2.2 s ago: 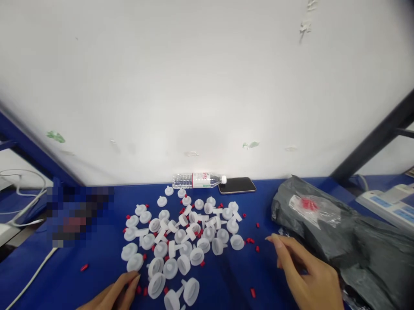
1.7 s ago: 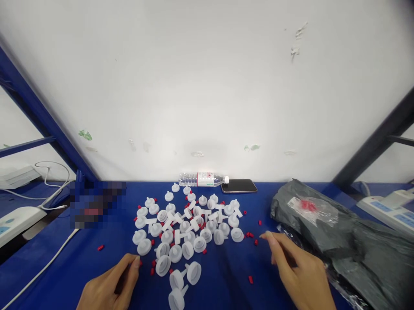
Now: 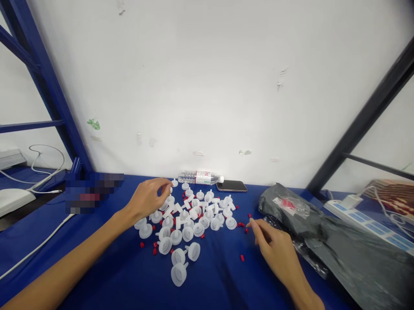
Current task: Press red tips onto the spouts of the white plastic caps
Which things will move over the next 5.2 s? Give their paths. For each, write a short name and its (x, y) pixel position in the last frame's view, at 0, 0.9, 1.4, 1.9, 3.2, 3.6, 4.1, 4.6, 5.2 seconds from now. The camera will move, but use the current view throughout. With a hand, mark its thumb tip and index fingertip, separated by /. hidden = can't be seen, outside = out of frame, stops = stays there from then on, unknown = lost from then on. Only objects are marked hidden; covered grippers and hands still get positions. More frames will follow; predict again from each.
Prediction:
white plastic spout cap: (198, 229) (198, 231) (199, 226) (204, 235) (206, 246) (207, 248) (208, 249) (208, 250) (208, 253)
small red tip: (242, 257) (242, 257) hidden hidden hidden hidden (219, 246) hidden hidden
left hand: (170, 185)/(172, 188) (199, 229)/(202, 225) (199, 225)/(209, 218) (194, 232)/(208, 232) (206, 248)/(209, 254) (206, 248)/(209, 254) (207, 248)/(210, 255) (202, 250)/(221, 237) (202, 251)/(222, 238)
right hand: (251, 224)/(247, 228) (249, 221)/(246, 228) (240, 256)/(249, 268) (230, 248)/(239, 266) (213, 249)/(229, 268) (215, 247)/(231, 270) (215, 239)/(229, 264) (217, 237)/(216, 255) (218, 236)/(217, 269)

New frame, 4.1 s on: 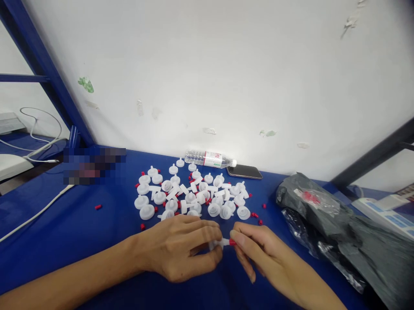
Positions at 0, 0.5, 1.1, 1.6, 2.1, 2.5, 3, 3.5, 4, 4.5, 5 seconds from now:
white plastic spout cap: (217, 245) (219, 249) (221, 256) (224, 248) (150, 148) (136, 163) stops
left hand: (218, 248)/(221, 254) (213, 252)/(242, 240) (214, 254)/(241, 240) (215, 249)/(235, 236) (159, 153)/(159, 138) (143, 162)/(140, 157) (143, 154)/(142, 153) (146, 176)/(144, 178) (143, 179)/(144, 179) (143, 179)/(145, 181) (148, 175)/(149, 176)
right hand: (227, 235)/(243, 265) (231, 234)/(227, 251) (232, 233)/(228, 269) (234, 222)/(228, 248) (247, 202)/(234, 215) (243, 207)/(235, 216) (245, 206)/(236, 217) (244, 207)/(236, 216) (240, 208)/(235, 218) (237, 210)/(233, 219) (235, 211)/(233, 220)

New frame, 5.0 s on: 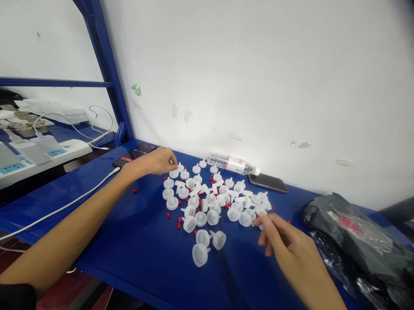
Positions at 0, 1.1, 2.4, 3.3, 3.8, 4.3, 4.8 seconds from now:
left hand: (175, 170)/(176, 171) (187, 186)/(186, 185) (200, 178)/(199, 182) (215, 186)/(212, 185) (207, 183)/(205, 181) (205, 185)/(210, 184) (210, 182)/(206, 184)

